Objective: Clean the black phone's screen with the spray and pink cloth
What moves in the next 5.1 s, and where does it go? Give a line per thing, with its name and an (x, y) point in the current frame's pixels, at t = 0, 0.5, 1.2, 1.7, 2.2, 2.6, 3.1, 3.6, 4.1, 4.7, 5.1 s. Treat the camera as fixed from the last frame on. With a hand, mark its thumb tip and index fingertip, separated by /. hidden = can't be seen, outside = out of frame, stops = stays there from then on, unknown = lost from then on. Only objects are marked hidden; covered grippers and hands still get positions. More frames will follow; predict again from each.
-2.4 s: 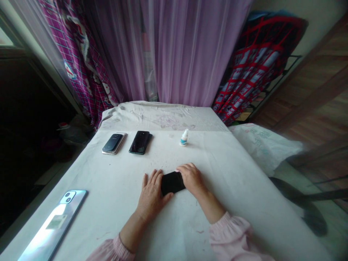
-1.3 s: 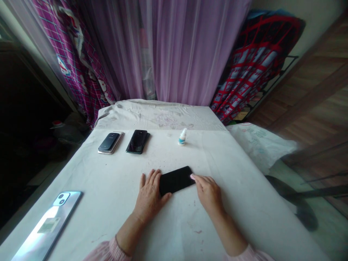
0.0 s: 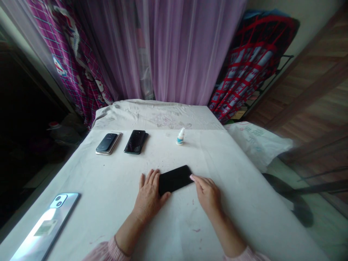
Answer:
black smartphone: (175, 179) (174, 178) (175, 178) (174, 179) (173, 179) (170, 179) (170, 178) (171, 177) (168, 176) stops
pink cloth: (192, 177) (180, 181) (183, 179) (184, 172) (185, 167) (180, 190) (175, 162) (176, 169) (185, 169) (176, 159) (180, 163)
left hand: (167, 191)/(162, 173) (167, 190)/(162, 173) (167, 190)/(163, 172) (168, 191)/(163, 172) (166, 190)/(163, 171) (162, 182)/(160, 171) (177, 196)/(165, 173) (176, 196)/(166, 172) (162, 194)/(160, 170) (166, 188)/(160, 169) (161, 188)/(157, 168)
right hand: (196, 179)/(189, 175) (186, 185)/(177, 183) (189, 182)/(181, 181) (187, 175)/(180, 173) (190, 167)/(183, 167) (185, 190)/(178, 191) (178, 163)/(172, 163) (179, 169)/(172, 169) (188, 170)/(181, 169) (178, 159)/(173, 160) (182, 163)/(177, 165)

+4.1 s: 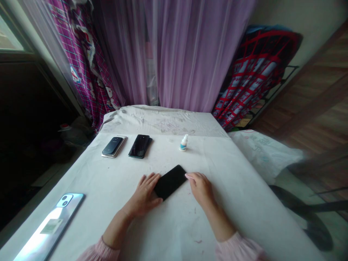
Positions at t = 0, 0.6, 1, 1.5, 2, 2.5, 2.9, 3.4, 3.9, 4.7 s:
pink cloth: (188, 175) (179, 165) (183, 169) (167, 174) (193, 176) (189, 178) (187, 177) (190, 175) (182, 177) (182, 172)
right hand: (191, 176)/(184, 175) (181, 165)/(176, 165) (185, 170)/(180, 171) (169, 173)/(166, 176) (195, 173)/(193, 171) (186, 175)/(187, 173) (185, 177)/(184, 175) (191, 175)/(186, 172) (184, 179)/(180, 176) (186, 175)/(180, 172)

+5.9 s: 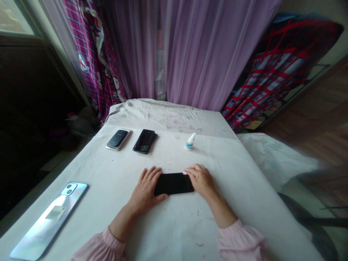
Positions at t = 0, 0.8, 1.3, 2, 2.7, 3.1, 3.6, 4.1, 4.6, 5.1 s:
pink cloth: (185, 173) (179, 173) (184, 175) (166, 172) (173, 173) (159, 172) (187, 176) (176, 176) (178, 169) (176, 168)
left hand: (166, 196)/(163, 173) (166, 196)/(164, 173) (161, 195)/(157, 174) (158, 191)/(158, 176) (159, 191)/(158, 177) (160, 191)/(158, 176) (161, 197)/(161, 174) (172, 208)/(166, 182) (175, 208)/(166, 182) (177, 207)/(166, 182)
right hand: (189, 172)/(182, 172) (183, 172)/(177, 173) (187, 174)/(181, 174) (169, 171)/(163, 172) (175, 172)/(169, 173) (165, 170)/(159, 170) (192, 177)/(186, 175) (180, 177)/(174, 173) (181, 173)/(176, 171) (178, 170)/(172, 169)

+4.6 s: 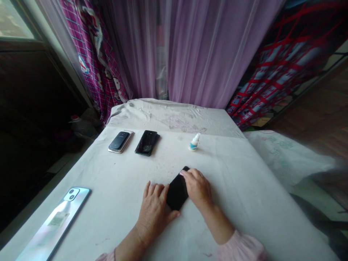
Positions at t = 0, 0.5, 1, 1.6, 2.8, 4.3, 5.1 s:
black smartphone: (178, 189) (178, 190) (178, 183) (178, 183) (177, 183) (179, 181) (179, 181)
pink cloth: (183, 173) (180, 171) (187, 165) (176, 171) (171, 170) (182, 167) (185, 163)
left hand: (181, 214)/(170, 187) (182, 214)/(170, 187) (181, 206)/(171, 182) (183, 208)/(183, 192) (184, 205)/(184, 192) stops
right hand: (186, 177)/(180, 174) (182, 173)/(176, 172) (188, 161)/(185, 160) (180, 172)/(174, 169) (176, 171)/(169, 170) (186, 169)/(179, 167) (189, 163)/(182, 161)

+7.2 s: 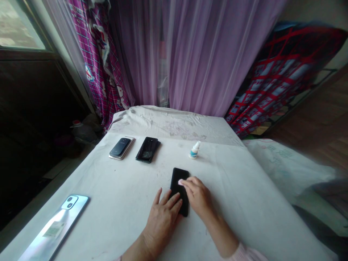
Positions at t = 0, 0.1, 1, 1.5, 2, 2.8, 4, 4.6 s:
black smartphone: (179, 190) (180, 186) (175, 190) (175, 190) (175, 190) (177, 188) (180, 183) (178, 183)
pink cloth: (181, 182) (180, 189) (178, 183) (177, 180) (179, 175) (184, 173) (192, 170) (189, 171)
left hand: (181, 213)/(184, 201) (179, 213)/(184, 201) (172, 204)/(169, 182) (174, 205)/(169, 181) (178, 206)/(169, 182) (175, 202)/(168, 180) (173, 196)/(169, 175) (169, 198)/(164, 177)
right hand: (185, 183)/(178, 180) (186, 188)/(179, 185) (183, 184)/(177, 183) (181, 181)/(176, 179) (182, 177)/(177, 175) (186, 174)/(181, 172) (194, 171)/(190, 171) (192, 171)/(187, 171)

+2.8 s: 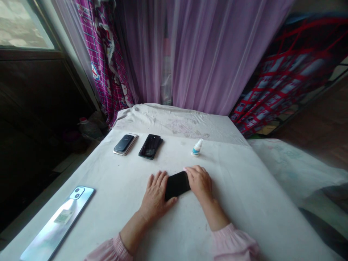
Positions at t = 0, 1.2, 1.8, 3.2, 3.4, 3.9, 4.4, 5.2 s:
pink cloth: (185, 170) (194, 168) (190, 168) (186, 170) (175, 171) (196, 172) (190, 171) (193, 175)
left hand: (176, 197)/(170, 176) (174, 192)/(171, 172) (170, 194)/(166, 173) (170, 193)/(167, 172) (170, 193)/(167, 173) (175, 204)/(167, 176) (178, 202)/(179, 182) (178, 200)/(179, 182)
right hand: (187, 171)/(183, 169) (196, 169)/(191, 168) (194, 168)/(188, 168) (188, 169)/(183, 170) (179, 170)/(175, 171) (201, 168)/(199, 167) (192, 173)/(189, 169) (198, 173)/(194, 165)

